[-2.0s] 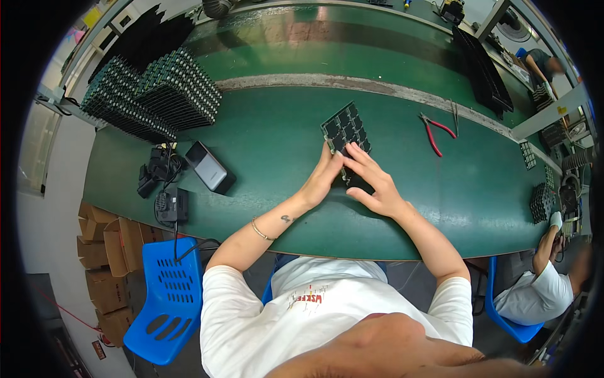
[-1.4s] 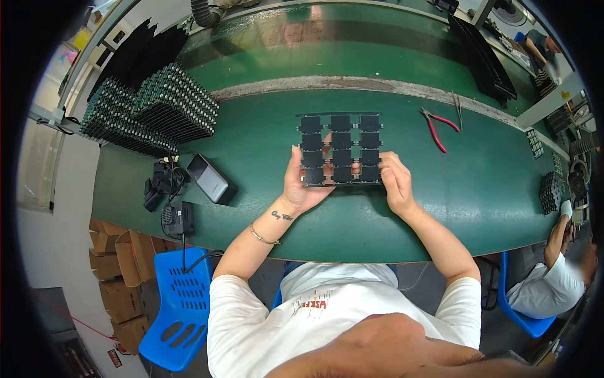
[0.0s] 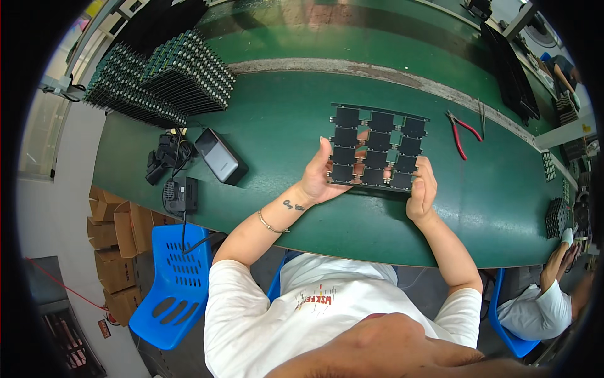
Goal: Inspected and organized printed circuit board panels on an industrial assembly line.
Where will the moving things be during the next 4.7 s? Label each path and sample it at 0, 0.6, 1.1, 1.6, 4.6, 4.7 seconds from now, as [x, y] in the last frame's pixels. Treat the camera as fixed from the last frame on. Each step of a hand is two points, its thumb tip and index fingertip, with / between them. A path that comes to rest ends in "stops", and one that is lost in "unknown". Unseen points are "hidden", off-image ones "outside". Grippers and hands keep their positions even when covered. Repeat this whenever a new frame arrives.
black-backed circuit board panel: [377, 148] [374, 146] [369, 145] [366, 140] [352, 132] [346, 127]
left hand: [316, 134]/[363, 131] [321, 132]/[371, 129] [319, 127]/[368, 129] [315, 122]/[367, 128] [298, 119]/[352, 119] [292, 116]/[346, 113]
right hand: [412, 180]/[403, 175] [416, 170]/[406, 171] [412, 164]/[403, 171] [411, 156]/[402, 160] unknown

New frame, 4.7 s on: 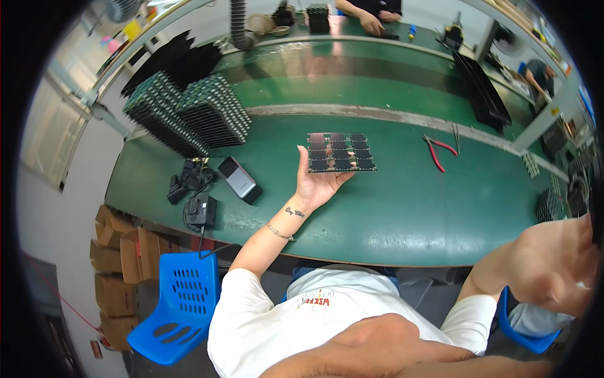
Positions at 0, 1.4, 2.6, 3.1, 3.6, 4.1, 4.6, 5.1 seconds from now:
black-backed circuit board panel: [340, 152] [207, 85] hidden hidden hidden hidden hidden hidden
left hand: [299, 145]/[339, 142] [222, 89]/[199, 79] unknown

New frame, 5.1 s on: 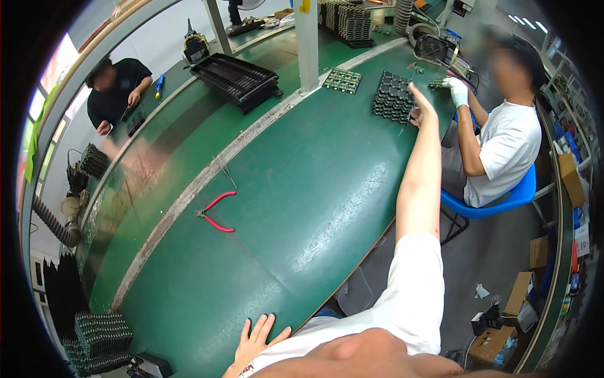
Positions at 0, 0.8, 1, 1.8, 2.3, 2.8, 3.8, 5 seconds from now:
stack of circuit board panels: [394, 97] [376, 129] [327, 210] [158, 307] [162, 289] [170, 280] [162, 292] [141, 315]
black-backed circuit board panel: hidden hidden hidden hidden hidden [157, 283] [157, 282] [168, 314]
left hand: [284, 351]/[289, 328] [279, 347]/[278, 317] [243, 308]/[245, 275] [150, 312]/[136, 293] [186, 285]/[164, 267] [173, 302]/[144, 280] [142, 299]/[156, 273] [193, 324]/[140, 302]
right hand: [411, 83]/[413, 106] [395, 119]/[385, 116] [354, 191]/[342, 183] [183, 285]/[181, 260] [187, 235]/[186, 252] [186, 249]/[198, 254] [181, 255]/[183, 243] [177, 270]/[174, 253]

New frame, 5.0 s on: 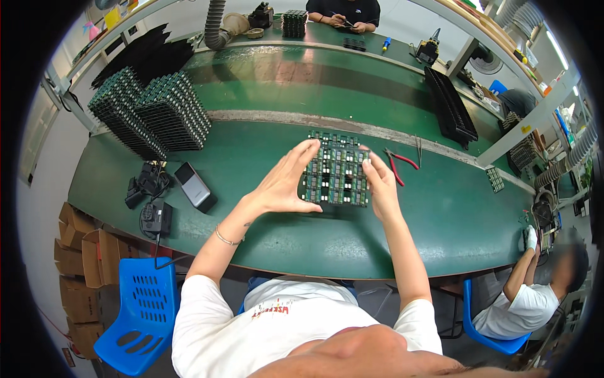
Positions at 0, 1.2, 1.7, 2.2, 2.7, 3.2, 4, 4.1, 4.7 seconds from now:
black-backed circuit board panel: [336, 176] [317, 205] [336, 212] [335, 199] [335, 198] [340, 183] [339, 202] [340, 206] [342, 207]
left hand: [317, 203]/[315, 142] [302, 185]/[322, 176] [304, 200]/[323, 186] [307, 224]/[315, 200] [309, 222]/[320, 198] [306, 190]/[316, 167] [309, 193]/[314, 171] [313, 196]/[319, 176] [314, 195]/[322, 175]
right hand: [370, 163]/[365, 151] [351, 214]/[356, 201] [381, 178]/[359, 183] [380, 174]/[347, 171] [371, 174]/[342, 174] [385, 178]/[362, 165] [346, 220]/[350, 200] [343, 223]/[349, 206] [361, 222]/[356, 206]

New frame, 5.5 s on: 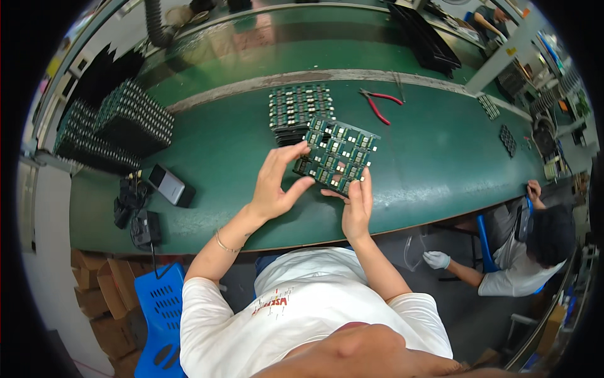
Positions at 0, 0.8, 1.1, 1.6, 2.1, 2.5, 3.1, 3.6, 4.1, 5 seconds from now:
black-backed circuit board panel: [336, 155] [332, 169] [342, 162] [344, 156] [336, 155] [336, 154] [344, 155] [339, 163] [322, 187] [322, 187]
clear plastic bag: [406, 251] [406, 251] [394, 246] [390, 247] stops
clear plastic bag: hidden [428, 220] [428, 220] [428, 220] [412, 226] [396, 228] [419, 220] [460, 229] [488, 256] [412, 241]
left hand: [310, 179]/[300, 137] [310, 158]/[337, 153] [319, 139]/[348, 149] [315, 128]/[347, 151] [315, 129]/[340, 144] [318, 128]/[341, 140] [322, 129]/[351, 143] [326, 138]/[343, 151] [319, 195]/[333, 172] [386, 254]/[392, 241]
right hand: [351, 182]/[351, 160] [417, 244]/[431, 242] [381, 259]/[384, 250] [373, 253]/[373, 250] [390, 230]/[392, 228] [373, 232]/[371, 228] [403, 223]/[402, 225] [449, 245]/[448, 241] [487, 283]/[487, 278] [402, 275]/[403, 278]

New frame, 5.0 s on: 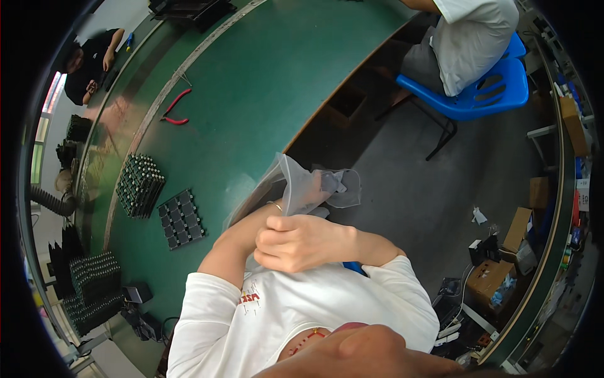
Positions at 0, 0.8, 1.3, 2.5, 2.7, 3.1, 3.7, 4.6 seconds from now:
clear plastic bag: [283, 191] [318, 186] [273, 219] [251, 242] [245, 236] [247, 236] [231, 239] [241, 234]
gray power bank with black display: hidden hidden [217, 180] [241, 185] [247, 194] [250, 196] [241, 201] [253, 197]
left hand: [327, 195]/[323, 178] [324, 193]/[324, 182] [192, 180]/[214, 167] [221, 210]/[241, 184] [225, 217]/[240, 185] [231, 221]/[239, 184] [224, 223]/[235, 181] [247, 237]/[241, 190]
right hand: [271, 244]/[270, 247] [329, 192]/[331, 193] [286, 208]/[290, 155] [266, 190]/[243, 134] [278, 195]/[243, 146] [281, 194]/[245, 150] [276, 200]/[230, 163] [269, 180]/[239, 142]

